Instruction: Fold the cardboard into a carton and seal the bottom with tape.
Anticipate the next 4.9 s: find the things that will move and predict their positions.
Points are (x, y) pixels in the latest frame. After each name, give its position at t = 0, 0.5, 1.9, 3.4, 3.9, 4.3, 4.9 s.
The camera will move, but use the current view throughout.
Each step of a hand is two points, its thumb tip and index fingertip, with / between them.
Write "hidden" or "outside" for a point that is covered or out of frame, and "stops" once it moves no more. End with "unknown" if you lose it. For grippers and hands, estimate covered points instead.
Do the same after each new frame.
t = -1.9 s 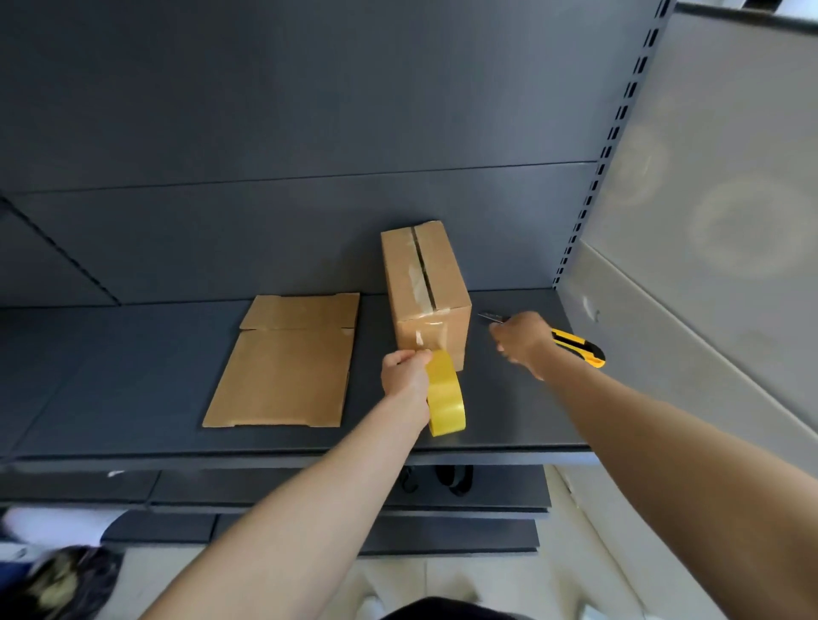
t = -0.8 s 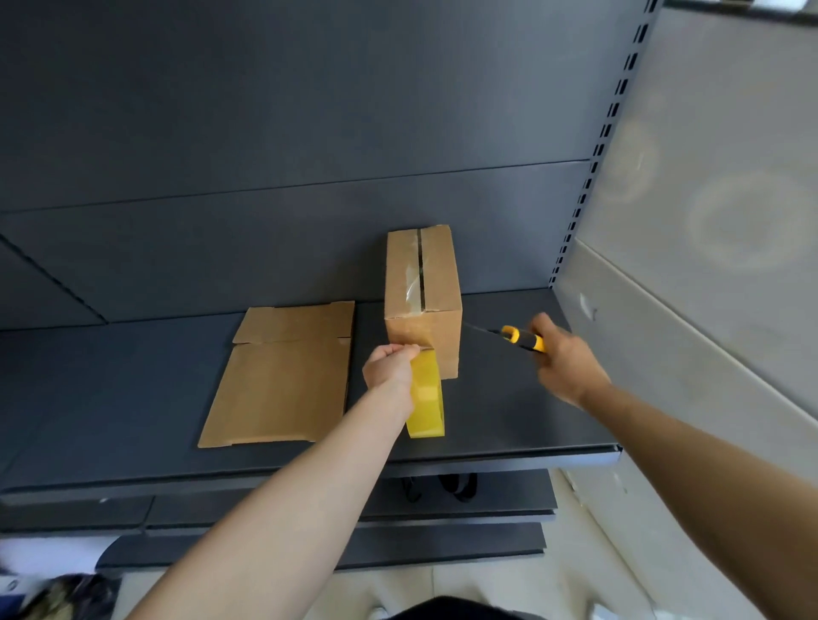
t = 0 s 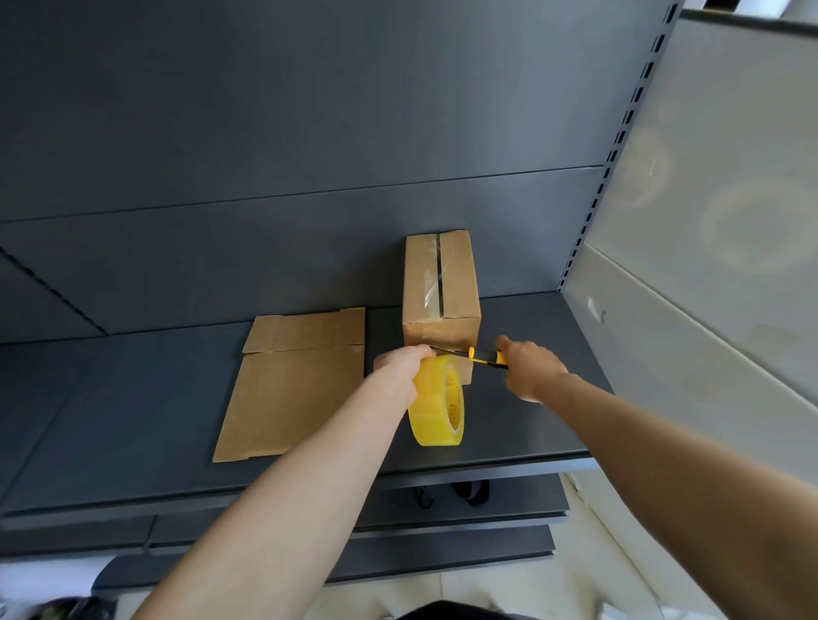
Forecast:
yellow tape roll: (437, 401) (434, 433) (469, 387) (478, 411) (470, 393) (463, 389) (462, 389)
yellow and black utility knife: (493, 359) (541, 394) hidden (529, 360) stops
left hand: (442, 348)/(424, 360) (447, 382)/(440, 382) (447, 285)/(449, 290) (455, 278)/(429, 269) (476, 313)/(482, 280) (465, 328)/(471, 277) (462, 351)/(447, 355)
right hand: (516, 364)/(500, 352) (569, 410)/(569, 398) (465, 310)/(480, 344) (464, 340)/(485, 372) (462, 332)/(481, 355) (444, 374)/(457, 375) (499, 346)/(499, 355)

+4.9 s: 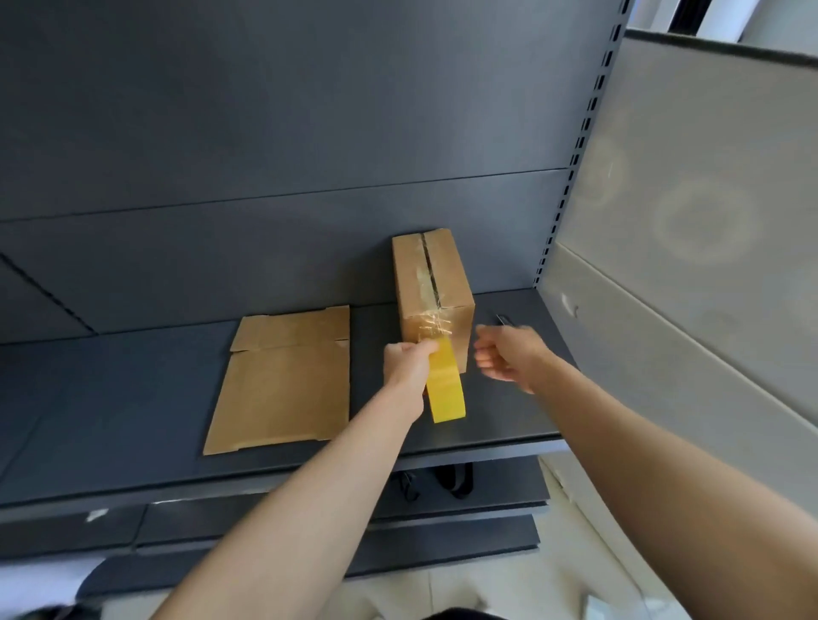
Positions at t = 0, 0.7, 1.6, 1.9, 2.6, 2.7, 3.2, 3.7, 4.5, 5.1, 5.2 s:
brown cardboard carton: (433, 298) (433, 298) (433, 298) (433, 298) (433, 298) (433, 298) (433, 298) (433, 298) (438, 313) (423, 317) (421, 319)
yellow tape roll: (444, 380) (449, 381) (432, 396) (440, 412) (499, 397) (502, 386) (507, 358) (503, 361) (497, 392) (504, 391) (504, 391)
yellow and black utility knife: (507, 325) (549, 336) (505, 365) (537, 387) (535, 374) stops
left hand: (442, 343)/(428, 349) (433, 336)/(423, 344) (434, 343)/(420, 353) (442, 368)/(441, 368) (498, 369)/(498, 362) (506, 362)/(504, 357) (509, 347)/(495, 348) (487, 355)/(476, 335) (416, 307)/(428, 305) (415, 316)/(370, 306) (406, 317)/(374, 312)
right hand: (476, 337)/(475, 345) (549, 369)/(553, 357) (522, 373)/(514, 363) (561, 404)/(557, 401) (497, 354)/(495, 385) (504, 355)/(502, 368) (519, 327)/(513, 333) (527, 334)/(526, 340) (483, 401)/(496, 405) (460, 257)/(476, 256) (446, 253)/(463, 246)

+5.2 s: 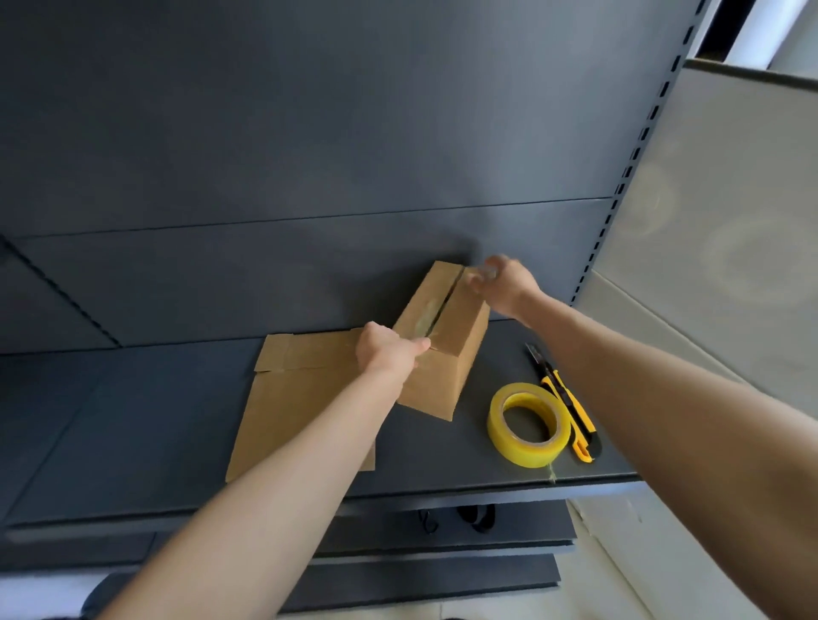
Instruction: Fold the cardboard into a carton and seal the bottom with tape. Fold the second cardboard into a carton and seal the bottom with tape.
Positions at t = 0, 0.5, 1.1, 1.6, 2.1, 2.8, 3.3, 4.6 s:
brown cardboard carton: (441, 340) (436, 339) (458, 310) (468, 288) (380, 297) (37, 366) (29, 365) (61, 367)
left hand: (427, 340)/(393, 333) (388, 342)/(379, 338) (406, 315)/(402, 335) (408, 316)/(393, 299) (326, 365)/(318, 354) (43, 413)/(38, 406) (32, 408)/(29, 401) (272, 429)/(259, 427)
right hand: (468, 272)/(485, 264) (447, 280)/(468, 286) (460, 276)/(476, 278) (515, 249)/(514, 276) (454, 321)/(443, 291) (166, 323)/(151, 341) (135, 342)/(139, 353) (345, 394)/(352, 384)

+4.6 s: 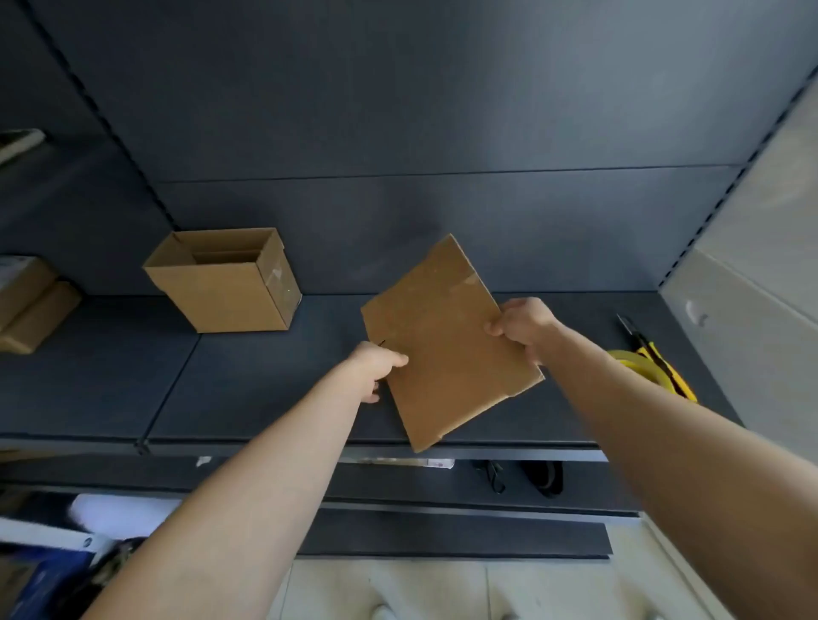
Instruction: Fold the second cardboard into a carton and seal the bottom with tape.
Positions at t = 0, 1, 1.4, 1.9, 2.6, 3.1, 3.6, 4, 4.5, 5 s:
brown foldable cardboard carton: (447, 343) (718, 361) (673, 343) (643, 318) (649, 317) (637, 319) (633, 320) (634, 321) (617, 319) (610, 316)
left hand: (410, 356)/(389, 354) (465, 265)/(411, 264) (492, 257)/(414, 259) (509, 289)/(481, 245) (517, 268)/(496, 239) (520, 269)/(524, 250) (541, 279)/(488, 252) (563, 288)/(535, 278) (549, 278)/(538, 273) (535, 287)/(512, 267)
right hand: (485, 332)/(487, 325) (571, 267)/(575, 287) (566, 264)/(569, 289) (624, 223)/(630, 247) (622, 240)/(628, 252) (615, 232)/(617, 250) (635, 271)/(611, 251) (611, 297)/(606, 260) (628, 279)/(606, 262) (647, 217)/(609, 261)

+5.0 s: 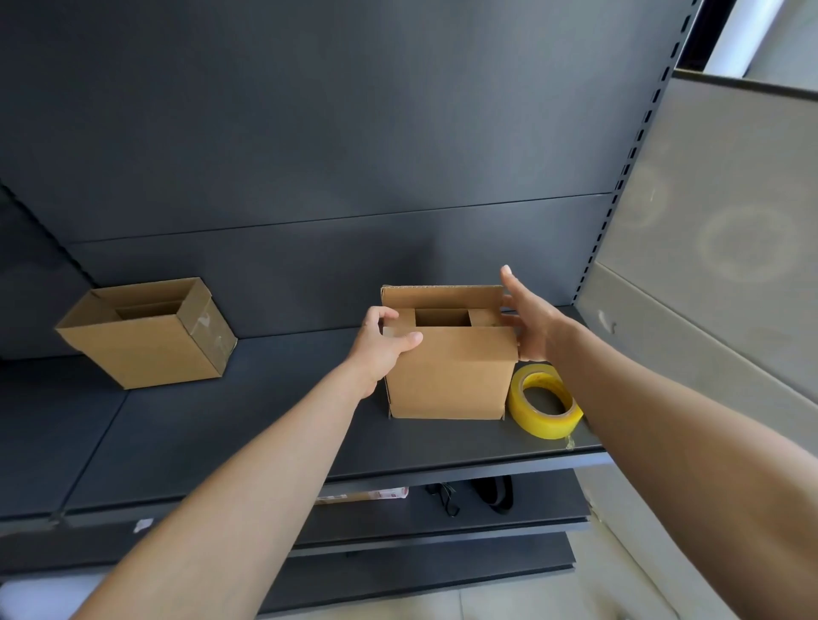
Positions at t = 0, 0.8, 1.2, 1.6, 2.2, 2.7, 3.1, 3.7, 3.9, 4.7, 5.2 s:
brown foldable cardboard carton: (449, 354) (444, 355) (449, 362) (439, 357) (439, 371) (456, 375) (440, 369) (443, 359) stops
yellow tape roll: (546, 401) (546, 401) (546, 401) (536, 394) (557, 351) (497, 307) (467, 304) (479, 305) (473, 301) (458, 305) (448, 302)
left hand: (419, 331)/(401, 316) (415, 332)/(376, 288) (424, 327)/(419, 321) (410, 319)/(406, 324) (399, 325)/(417, 327) (430, 329)/(446, 336) (413, 326)/(425, 323) (426, 293)/(432, 312) (427, 298)/(427, 305) (392, 287)/(386, 302) (379, 308)/(382, 324)
right hand: (499, 267)/(485, 303) (481, 291)/(482, 306) (489, 322)/(478, 301) (533, 372)/(522, 366) (545, 322)/(553, 328) (482, 247)/(471, 278) (442, 296)/(444, 298) (437, 300)/(446, 303) (427, 297)/(440, 303) (396, 300)/(452, 302) (386, 290)/(426, 298)

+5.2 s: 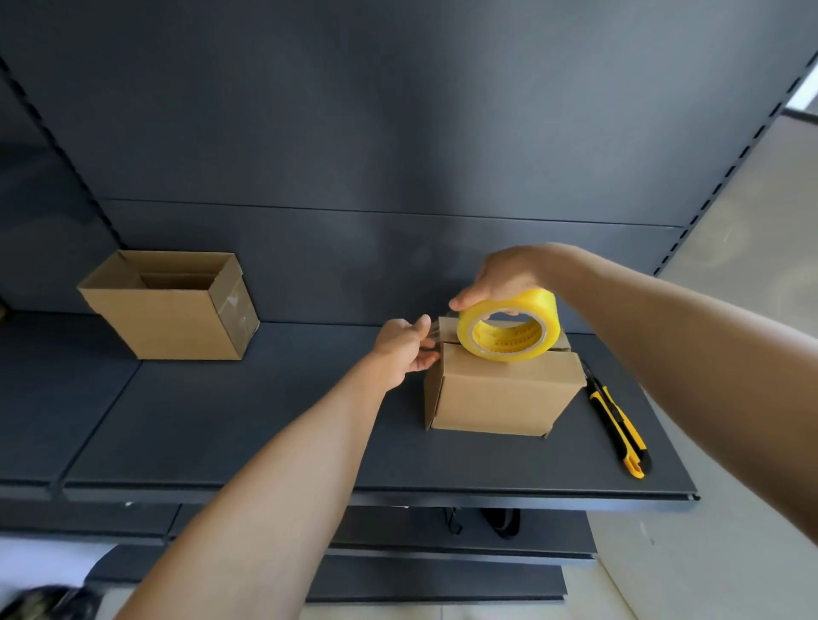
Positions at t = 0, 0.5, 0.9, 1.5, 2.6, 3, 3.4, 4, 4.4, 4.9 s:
brown foldable cardboard carton: (501, 380) (501, 380) (501, 380) (505, 386) (514, 378) (523, 378) (519, 378) (526, 383) (527, 382) (535, 385)
yellow tape roll: (507, 323) (489, 327) (490, 325) (493, 326) (575, 320) (639, 339) (648, 358) (658, 383) (655, 398) (654, 406)
left hand: (425, 315)/(427, 333) (429, 328)/(429, 357) (435, 352)/(431, 381) (490, 368)/(463, 319) (486, 356)/(459, 306) (490, 354)/(464, 307) (485, 351)/(461, 304) (490, 353)/(470, 308) (490, 351)/(472, 305) (510, 347)/(472, 309)
right hand: (445, 301)/(487, 316) (436, 296)/(460, 301) (448, 286)/(464, 291) (441, 287)/(464, 296) (521, 285)/(552, 302) (553, 323)/(610, 325) (569, 338)/(617, 341) (591, 356)/(616, 357) (581, 365)/(623, 371) (575, 368)/(612, 374)

